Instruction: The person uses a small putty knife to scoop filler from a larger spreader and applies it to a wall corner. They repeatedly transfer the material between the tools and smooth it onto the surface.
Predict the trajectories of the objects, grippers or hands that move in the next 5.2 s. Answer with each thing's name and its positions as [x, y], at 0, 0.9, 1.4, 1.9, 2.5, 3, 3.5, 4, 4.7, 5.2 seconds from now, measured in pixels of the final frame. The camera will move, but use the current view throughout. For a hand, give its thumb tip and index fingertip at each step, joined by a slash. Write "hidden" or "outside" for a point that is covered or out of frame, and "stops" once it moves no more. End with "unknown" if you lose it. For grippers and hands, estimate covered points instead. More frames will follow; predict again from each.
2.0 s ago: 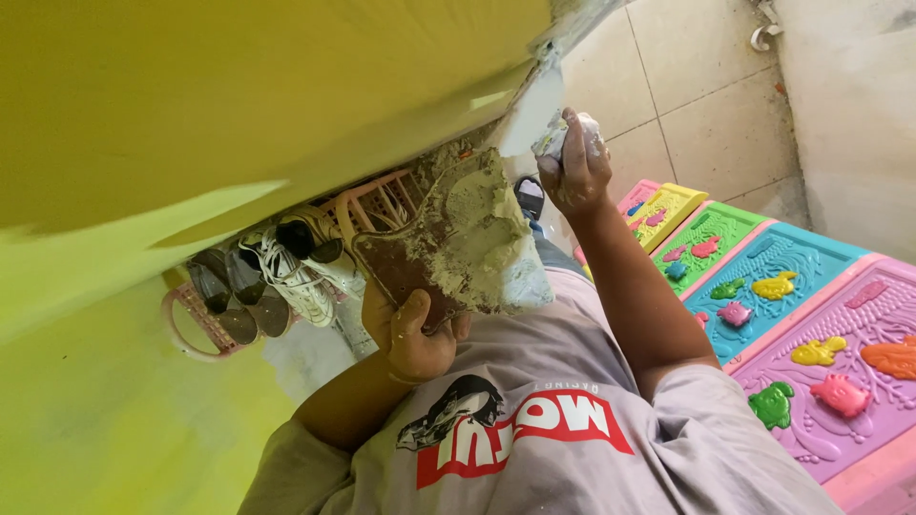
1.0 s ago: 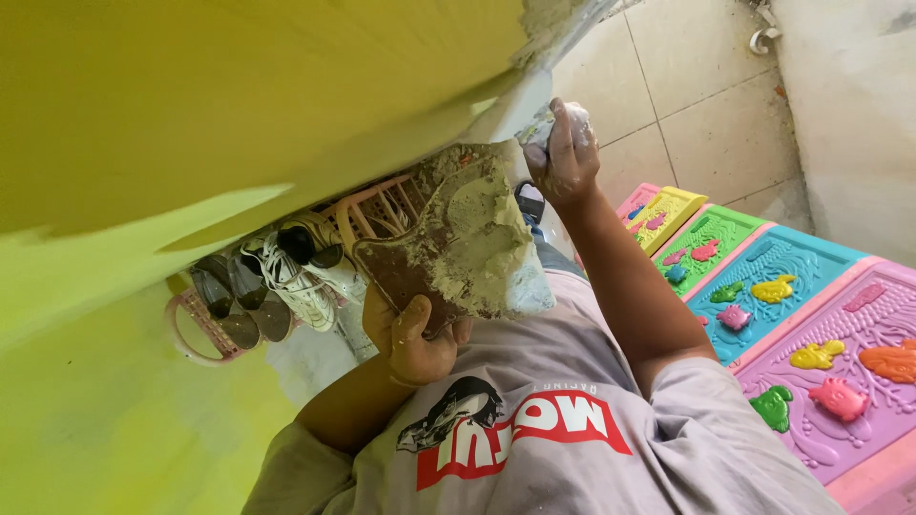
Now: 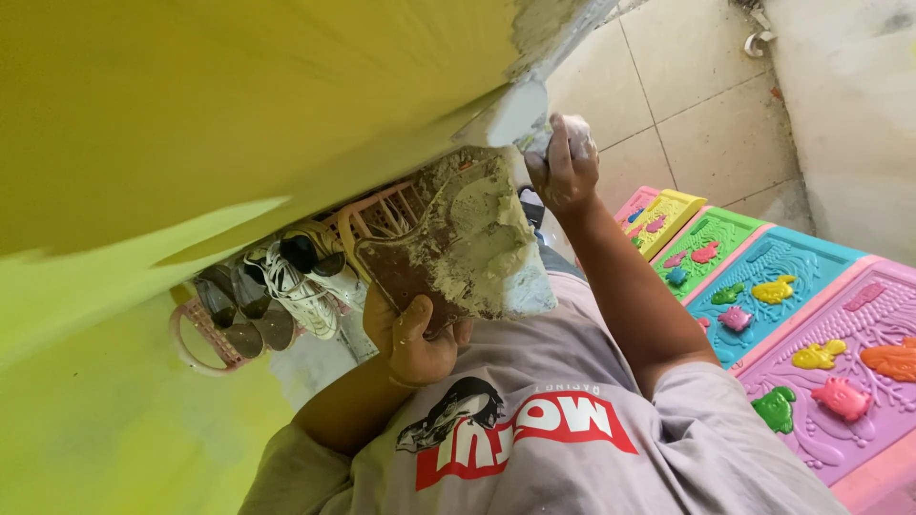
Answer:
small metal putty knife: [530, 129] [532, 141] [536, 150] [525, 135] [525, 132] [532, 143] [539, 134] [532, 124] [529, 135] [537, 131]
left hand: [424, 289]/[427, 253] [439, 303]/[417, 274] [446, 296]/[420, 301] [464, 317]/[410, 301] [467, 314]/[414, 307] [460, 312]/[414, 311] [456, 310]/[416, 305] [454, 302]/[421, 301] [445, 306]/[437, 310] [450, 295]/[418, 299]
right hand: [538, 140]/[557, 114] [534, 155]/[558, 128] [535, 166]/[559, 137] [537, 143]/[553, 117] [533, 142]/[550, 113] [534, 150]/[554, 125] [546, 146]/[566, 115] [542, 139]/[561, 110] [535, 144]/[552, 117] [543, 143]/[557, 116]

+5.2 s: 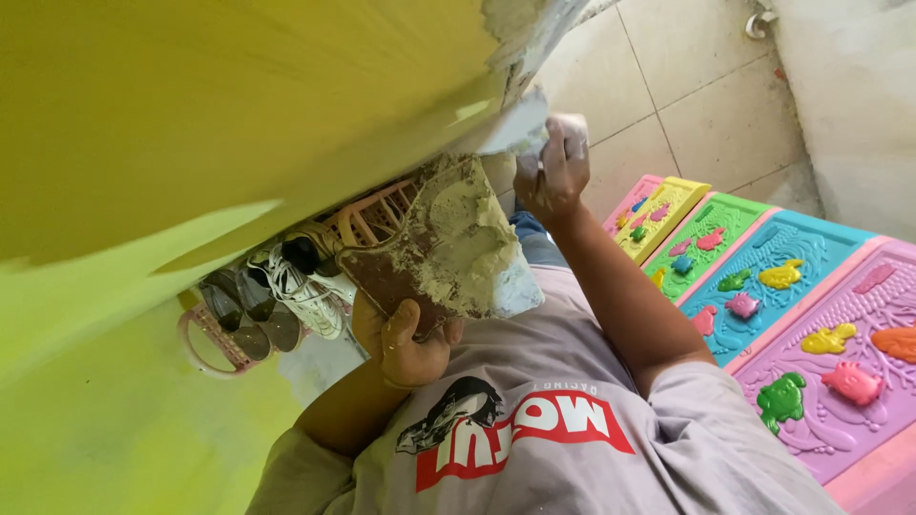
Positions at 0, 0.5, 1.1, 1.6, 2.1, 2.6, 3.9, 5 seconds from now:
wide brown filler spreader: [444, 250] [450, 252] [455, 256] [451, 259] [455, 256] [459, 253] [482, 257] [491, 266]
small metal putty knife: [527, 132] [519, 113] [519, 118] [520, 128] [524, 131] [524, 120] [528, 132] [550, 126]
left hand: [439, 299]/[404, 305] [436, 298]/[409, 304] [447, 308]/[414, 310] [459, 317]/[411, 308] [469, 320]/[415, 304] [457, 307]/[417, 304] [469, 311]/[447, 308] [458, 305]/[457, 271]
right hand: [533, 143]/[546, 115] [528, 129]/[543, 100] [526, 130]/[541, 97] [526, 141]/[544, 110] [529, 146]/[546, 114] [532, 133]/[545, 103] [535, 138]/[548, 112] [560, 144]/[575, 115]

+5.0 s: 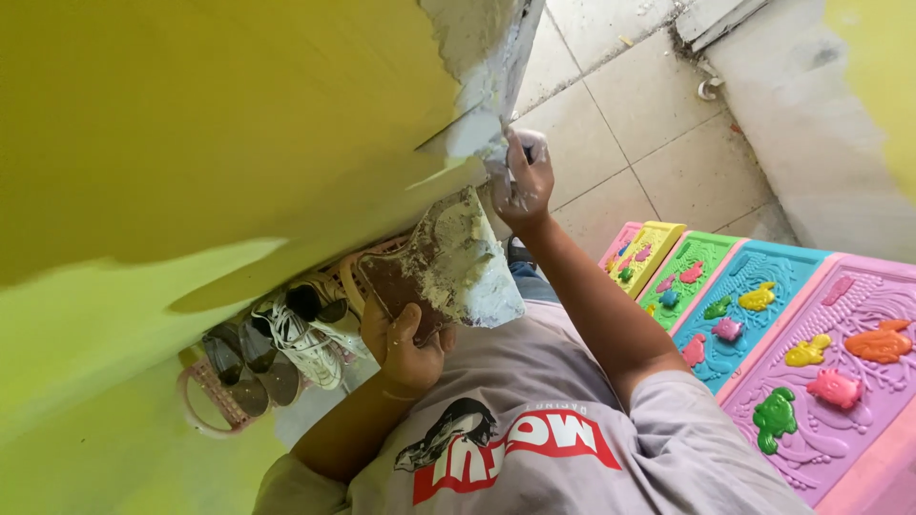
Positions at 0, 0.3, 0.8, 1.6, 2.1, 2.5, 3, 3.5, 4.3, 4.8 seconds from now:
wide brown filler spreader: [441, 267] [435, 270] [431, 267] [430, 263] [426, 263] [418, 252] [429, 244] [443, 254] [435, 281] [469, 284]
small metal putty knife: [488, 143] [491, 154] [485, 156] [482, 149] [487, 150] [495, 162] [544, 187] [551, 212] [582, 309] [558, 325]
left hand: [411, 306]/[411, 276] [407, 309]/[408, 281] [402, 304]/[404, 281] [402, 306]/[402, 280] [397, 299]/[400, 277] [386, 294]/[388, 265] [401, 283]/[394, 244] [413, 287]/[423, 267] [394, 313]/[401, 282] [423, 308]/[438, 281]
right hand: [501, 159]/[508, 131] [501, 163]/[510, 135] [499, 163]/[503, 134] [490, 157]/[501, 130] [499, 157]/[508, 129] [505, 172]/[515, 146] [528, 215]/[517, 210] [549, 252]/[525, 242] [558, 312]/[553, 300] [553, 329]/[572, 303]

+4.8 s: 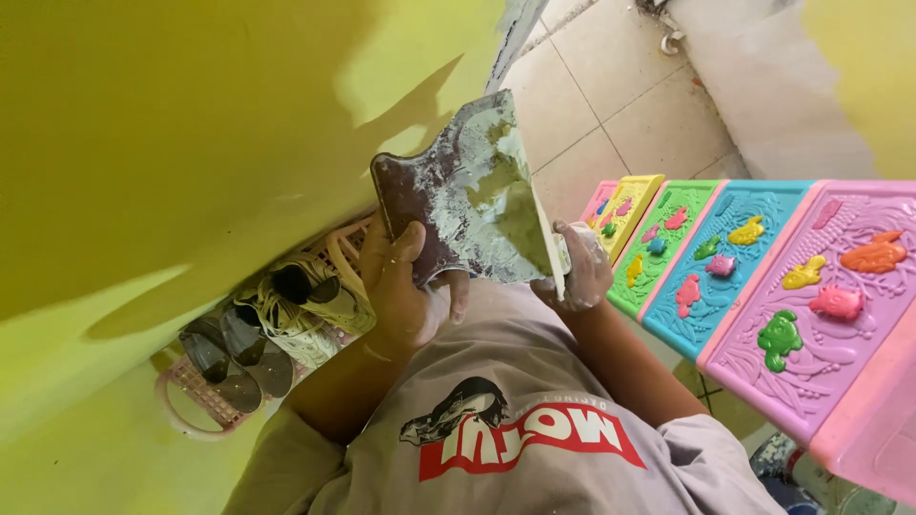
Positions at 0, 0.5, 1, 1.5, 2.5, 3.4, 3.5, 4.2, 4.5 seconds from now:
wide brown filler spreader: [461, 193] [446, 184] [431, 167] [424, 169] [427, 173] [441, 164] [444, 162] [458, 145] [481, 139]
small metal putty knife: [554, 250] [556, 240] [554, 165] [549, 165] [535, 181] [571, 138] [575, 133] [565, 79] [563, 76]
left hand: [413, 222]/[427, 196] [401, 215]/[406, 181] [413, 207]/[421, 177] [407, 207]/[403, 178] [412, 201]/[403, 168] [419, 190]/[419, 161] [420, 188]/[418, 157] [432, 176]/[432, 156] [459, 175]/[450, 157]
right hand: [549, 256]/[566, 224] [566, 235]/[579, 216] [587, 211]/[599, 168] [588, 213]/[593, 174] [574, 222]/[573, 184] [605, 179]/[566, 190] [602, 172]/[566, 181] [576, 115]/[574, 109] [578, 107]/[591, 96]

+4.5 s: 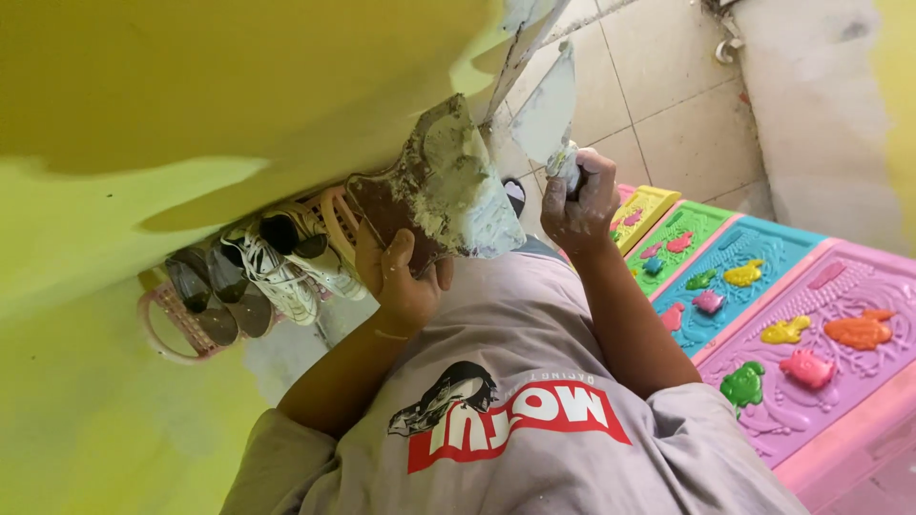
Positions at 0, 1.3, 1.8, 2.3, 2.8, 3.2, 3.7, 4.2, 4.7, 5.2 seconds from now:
wide brown filler spreader: [438, 190] [421, 191] [407, 188] [404, 179] [399, 156] [378, 150] [377, 159] [401, 165] [419, 174] [424, 169]
small metal putty knife: [552, 129] [497, 109] [490, 104] [513, 119] [491, 204] [516, 222] [569, 194] [560, 207] [537, 202] [540, 217]
left hand: [404, 227]/[404, 200] [380, 220]/[393, 202] [367, 222]/[375, 194] [363, 214]/[359, 179] [359, 191]/[367, 160] [335, 191]/[343, 170] [341, 204]/[337, 169] [370, 207]/[375, 180] [393, 217]/[388, 174] [397, 209]/[399, 175]
right hand: [560, 166]/[575, 158] [500, 137]/[519, 105] [492, 128]/[511, 94] [515, 138]/[519, 110] [493, 202]/[502, 178] [535, 220]/[525, 193] [573, 252]/[546, 236] [577, 270]/[559, 275] [544, 273]/[544, 245] [549, 281]/[552, 249]

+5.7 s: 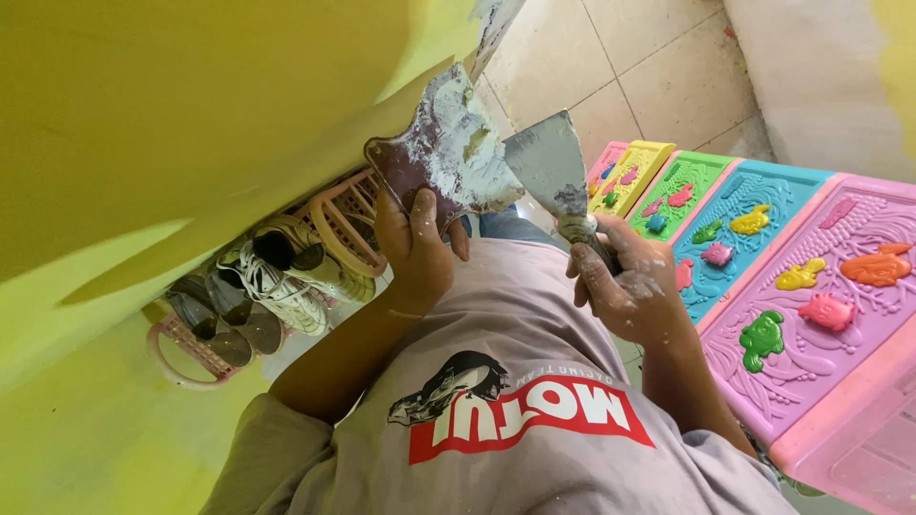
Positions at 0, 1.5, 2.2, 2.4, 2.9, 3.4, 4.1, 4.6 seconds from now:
wide brown filler spreader: [444, 150] [423, 167] [427, 169] [429, 166] [430, 177] [431, 177] [435, 181] [435, 185]
small metal putty knife: [561, 183] [523, 91] [487, 68] [498, 79] [493, 83] [495, 90] [497, 83] [493, 73]
left hand: [424, 192]/[423, 155] [395, 203]/[402, 195] [400, 208]/[403, 193] [401, 209]/[398, 174] [403, 215]/[406, 200] [403, 213]/[404, 195] [407, 221]/[411, 204] [409, 226]/[410, 209]
right hand: [577, 249]/[572, 226] [537, 122]/[544, 103] [498, 97]/[514, 65] [502, 105]/[524, 77] [496, 103]/[515, 72] [503, 105]/[519, 77] [502, 104]/[520, 75] [502, 95]/[522, 64]

